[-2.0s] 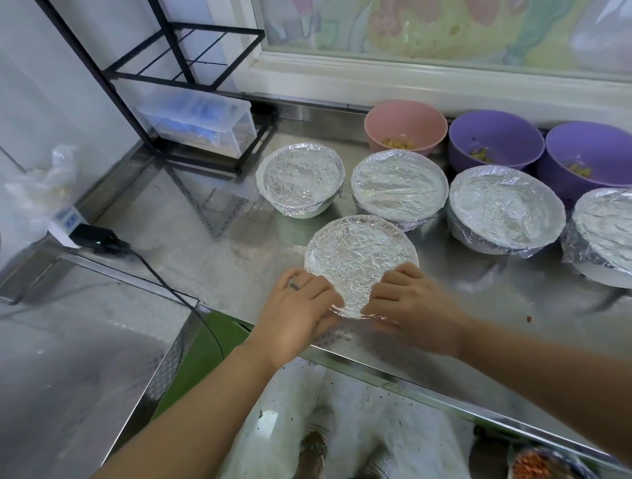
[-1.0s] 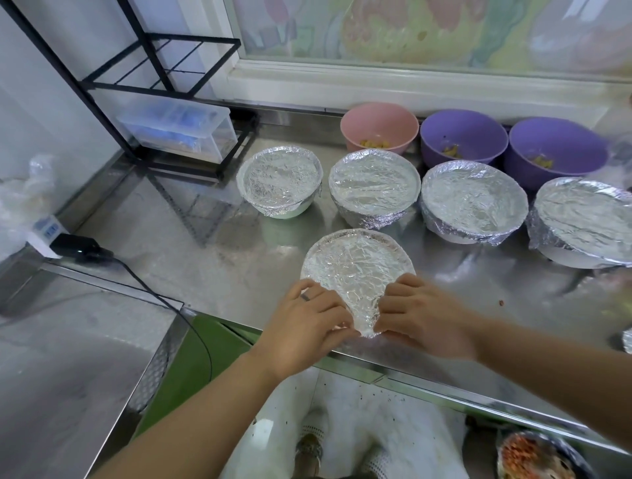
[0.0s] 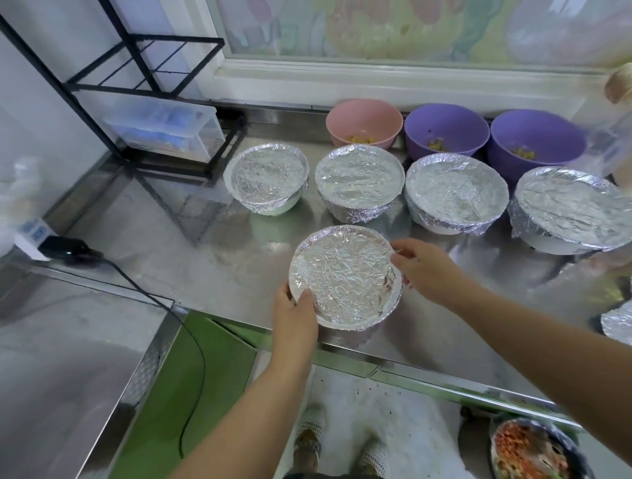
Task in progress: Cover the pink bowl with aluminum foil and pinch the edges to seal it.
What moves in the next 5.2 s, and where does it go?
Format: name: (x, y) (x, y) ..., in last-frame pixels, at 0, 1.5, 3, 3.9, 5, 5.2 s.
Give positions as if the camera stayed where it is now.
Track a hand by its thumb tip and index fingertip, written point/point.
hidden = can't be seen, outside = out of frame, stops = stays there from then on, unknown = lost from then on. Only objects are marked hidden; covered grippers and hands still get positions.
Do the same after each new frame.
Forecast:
foil-covered pink bowl: (346, 278) (289, 131) (282, 124) stops
pink bowl with diced food: (364, 124) (364, 124) (359, 90) (442, 256) (432, 293) (432, 293)
aluminum foil sheet: (619, 322) (619, 322) (619, 322) (619, 322) (619, 322) outside
left hand: (308, 294)/(309, 280) (258, 135)/(257, 131) (329, 95)/(330, 94) (399, 276)/(410, 264) (599, 341)/(604, 329) (607, 349)/(603, 328)
right hand: (392, 259)/(386, 251) (308, 127)/(313, 132) (386, 116)/(381, 120) (501, 292)/(483, 281) outside outside

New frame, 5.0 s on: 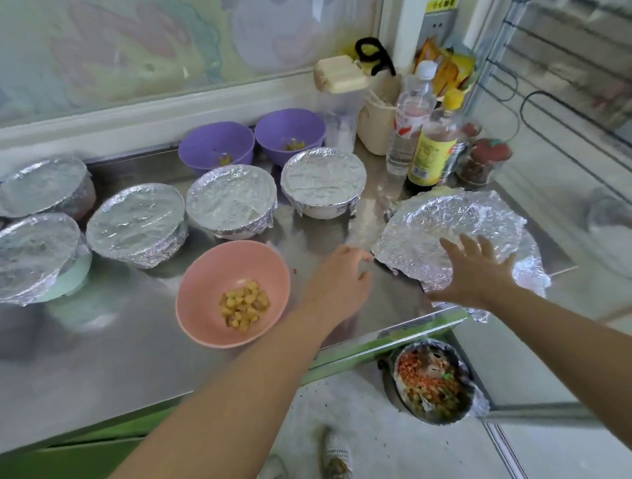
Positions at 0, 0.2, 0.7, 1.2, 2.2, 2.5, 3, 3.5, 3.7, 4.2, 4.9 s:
aluminum foil sheet: (449, 235) (455, 236) (434, 228) (421, 195) (212, 298) (230, 297) (231, 299) (216, 299) (220, 300) (221, 299) (231, 302)
left hand: (365, 273)/(370, 262) (380, 275)/(379, 259) (381, 256)/(368, 237) (387, 209)/(383, 192) (183, 311)/(157, 289) (173, 316)/(162, 287) (209, 256)/(197, 227) (236, 293)/(219, 261) (245, 296)/(215, 264) (261, 312)/(216, 270) (273, 306)/(231, 254)
right hand: (420, 299)/(442, 236) (424, 307)/(444, 247) (411, 280)/(416, 258) (430, 231)/(429, 245) (216, 279)/(234, 269) (279, 265)/(285, 248) (269, 262)/(293, 239) (235, 285)/(232, 257) (235, 282)/(236, 247) (236, 296)/(241, 250) (236, 278)/(233, 245)

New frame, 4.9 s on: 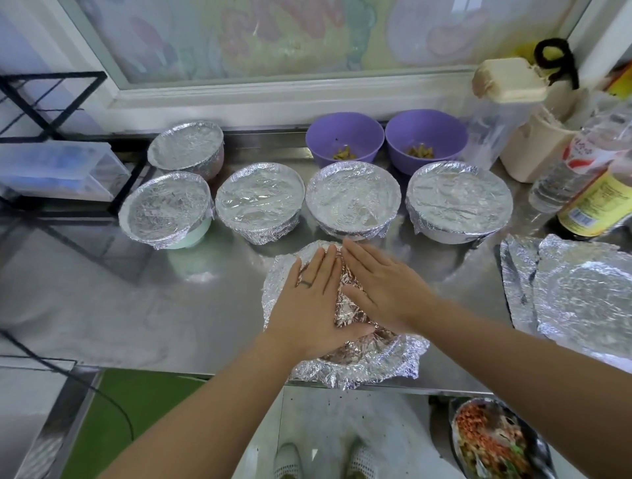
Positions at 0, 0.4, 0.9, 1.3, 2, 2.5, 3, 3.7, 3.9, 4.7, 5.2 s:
pink bowl with diced food: (339, 311) (339, 311) (339, 311) (339, 311) (339, 311) (339, 311) (339, 311) (339, 311) (346, 316) (347, 315) (357, 316)
aluminum foil sheet: (342, 314) (343, 314) (345, 315) (341, 316) (348, 313) (347, 312) (351, 312) (344, 313) (348, 314) (351, 314) (360, 316)
left hand: (372, 325)/(338, 256) (374, 321)/(338, 255) (348, 276)/(347, 245) (322, 257)/(330, 244) (291, 275)/(289, 257) (286, 304)/(283, 284) (358, 285)/(352, 247) (362, 297)/(345, 260) (350, 299)/(332, 263) (333, 296)/(314, 264) (337, 302)/(310, 271)
right hand: (344, 286)/(342, 247) (341, 277)/(343, 241) (352, 276)/(357, 245) (350, 281)/(357, 244) (352, 278)/(358, 241) (351, 279)/(358, 244) (378, 264)/(381, 243) (393, 281)/(375, 272) (390, 260)/(375, 274) (344, 254)/(342, 264) (344, 245)/(357, 271)

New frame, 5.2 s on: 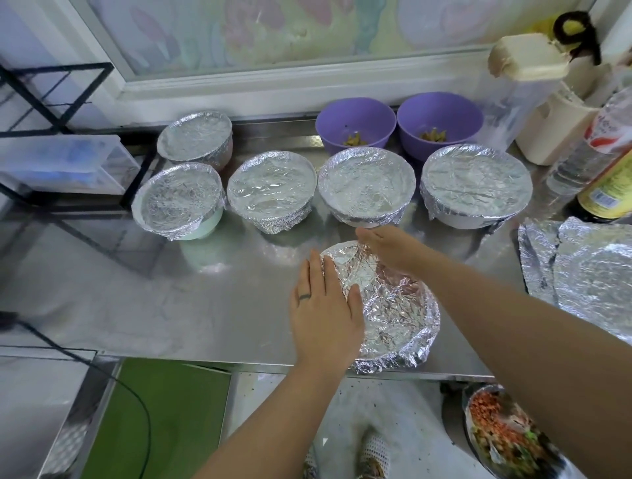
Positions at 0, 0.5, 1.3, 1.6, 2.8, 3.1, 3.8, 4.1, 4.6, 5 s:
pink bowl with diced food: (375, 301) (378, 306) (367, 301) (367, 301) (361, 303) (362, 303) (363, 307) (358, 306) (351, 312) (351, 312)
aluminum foil sheet: (376, 302) (377, 303) (367, 301) (367, 301) (359, 301) (359, 301) (362, 302) (358, 301) (357, 294) (357, 290)
left hand: (353, 288)/(324, 259) (367, 282)/(359, 246) (367, 283)/(351, 247) (364, 286)/(347, 251) (335, 255)/(338, 250) (327, 243)/(327, 270) (313, 262)/(317, 246) (312, 267)/(323, 257) (287, 260)/(290, 247) (366, 347)/(332, 283)
right hand: (358, 232)/(372, 257) (366, 278)/(362, 257) (402, 259)/(389, 249) (406, 254)/(385, 269) (415, 278)/(411, 260) (414, 279)/(408, 263) (398, 277)/(412, 254) (409, 279)/(408, 259) (410, 283)/(426, 258) (378, 352)/(396, 264)

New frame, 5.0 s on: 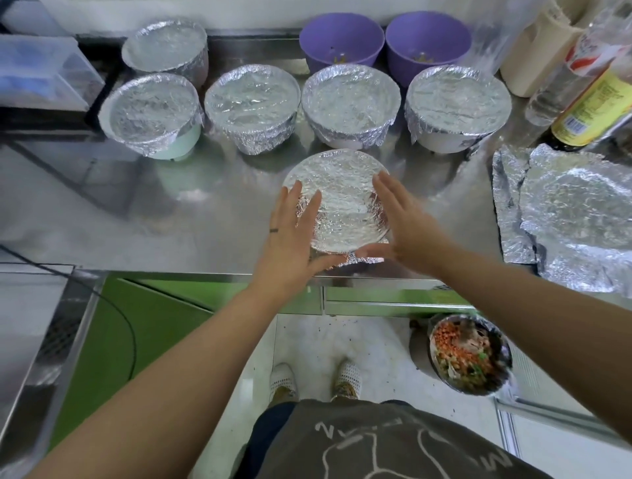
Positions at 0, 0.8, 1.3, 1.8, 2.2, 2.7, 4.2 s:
aluminum foil sheet: (339, 201) (339, 198) (332, 199) (328, 200) (327, 197) stops
left hand: (345, 251)/(314, 196) (336, 256)/(320, 257) (345, 264)/(323, 257) (349, 258)/(323, 256) (338, 251)/(322, 253) (319, 251)/(315, 253) (318, 260)/(287, 243)
right hand: (356, 255)/(377, 179) (362, 260)/(361, 258) (353, 271)/(343, 270) (330, 250)/(324, 161) (327, 244)/(334, 163) (324, 245)/(331, 162) (327, 239)/(339, 153)

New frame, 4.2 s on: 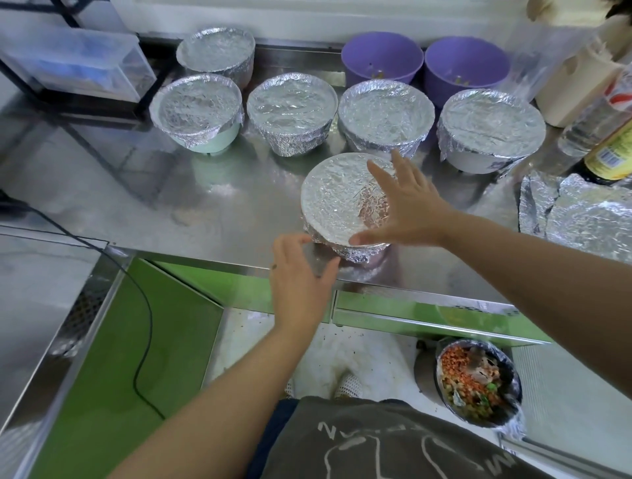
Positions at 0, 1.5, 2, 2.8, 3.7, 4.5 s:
left hand: (338, 262)/(310, 242) (338, 252)/(313, 221) (328, 250)/(313, 229) (332, 248)/(315, 229) (342, 249)/(312, 179) (326, 253)/(328, 184)
right hand: (351, 242)/(370, 162) (344, 240)/(360, 162) (354, 238)/(360, 242) (341, 243)/(352, 241) (337, 255)/(347, 173) (332, 252)/(348, 175)

